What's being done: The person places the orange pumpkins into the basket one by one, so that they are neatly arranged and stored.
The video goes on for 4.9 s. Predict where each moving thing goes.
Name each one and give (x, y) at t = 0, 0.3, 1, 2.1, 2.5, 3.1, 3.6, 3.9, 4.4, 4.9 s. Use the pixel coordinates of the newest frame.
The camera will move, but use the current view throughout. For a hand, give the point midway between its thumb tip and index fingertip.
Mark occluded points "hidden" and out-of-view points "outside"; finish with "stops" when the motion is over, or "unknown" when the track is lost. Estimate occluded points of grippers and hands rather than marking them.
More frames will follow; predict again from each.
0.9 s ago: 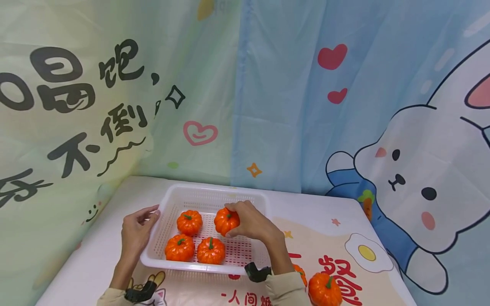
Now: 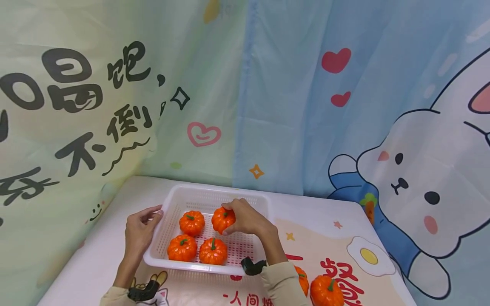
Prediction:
right hand: (229, 218) (226, 216) (226, 217) (225, 224) (224, 223) (226, 224) (228, 220) (233, 217) (241, 214) (255, 213)

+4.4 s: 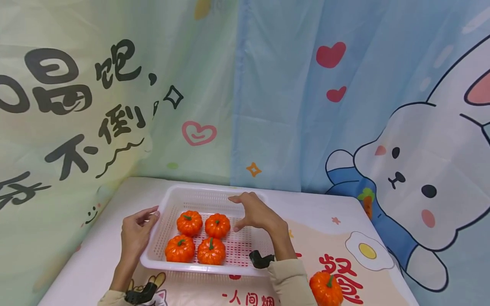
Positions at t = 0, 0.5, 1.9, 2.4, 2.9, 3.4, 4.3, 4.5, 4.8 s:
right hand: (238, 213) (252, 212) (287, 231) (290, 247) (292, 263) (292, 271) (293, 272) (293, 270) (294, 267)

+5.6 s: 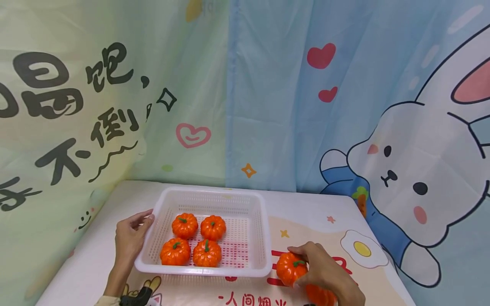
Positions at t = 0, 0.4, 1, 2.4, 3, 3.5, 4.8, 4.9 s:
small orange pumpkin: (292, 269) (292, 266) (292, 261) (288, 254) (279, 251) (268, 247) (250, 247) (248, 247)
right hand: (293, 263) (293, 260) (293, 256) (290, 248) (279, 246) (270, 243) (252, 243) (252, 243)

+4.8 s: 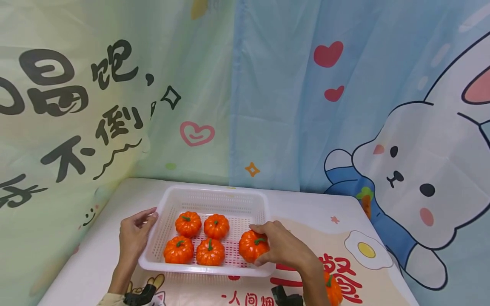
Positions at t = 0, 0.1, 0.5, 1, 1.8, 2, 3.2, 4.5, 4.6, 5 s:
small orange pumpkin: (253, 247) (252, 247) (247, 249) (243, 251) (240, 253) stops
right hand: (256, 243) (255, 243) (251, 246) (247, 247) (245, 249) (244, 249) (245, 249) (272, 238) (275, 238) (291, 239)

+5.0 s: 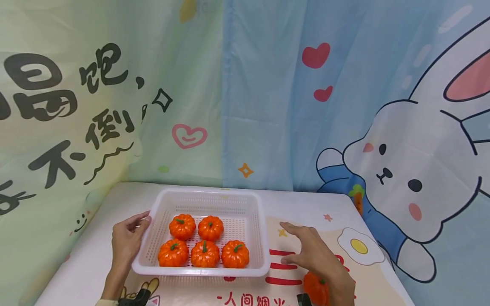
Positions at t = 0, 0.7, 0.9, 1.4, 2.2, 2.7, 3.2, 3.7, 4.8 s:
small orange pumpkin: (316, 288) (316, 288) (316, 288) (316, 288) (320, 286) (320, 286) (318, 280) (315, 273) (298, 252)
right hand: (285, 238) (303, 250) (310, 255) (315, 268) (316, 278) (316, 277) (314, 269) (310, 263) (298, 245)

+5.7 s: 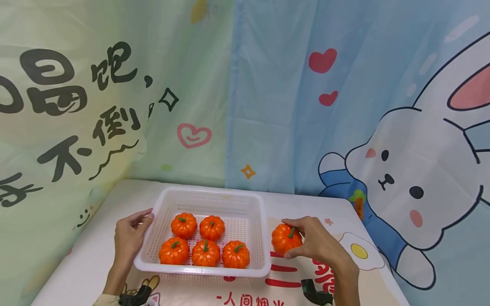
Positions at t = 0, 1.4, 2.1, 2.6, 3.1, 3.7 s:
small orange pumpkin: (286, 240) (257, 225) (245, 223) (240, 220) (239, 223) (239, 227)
right hand: (286, 236) (257, 221) (247, 219) (243, 217) (242, 219) (242, 222)

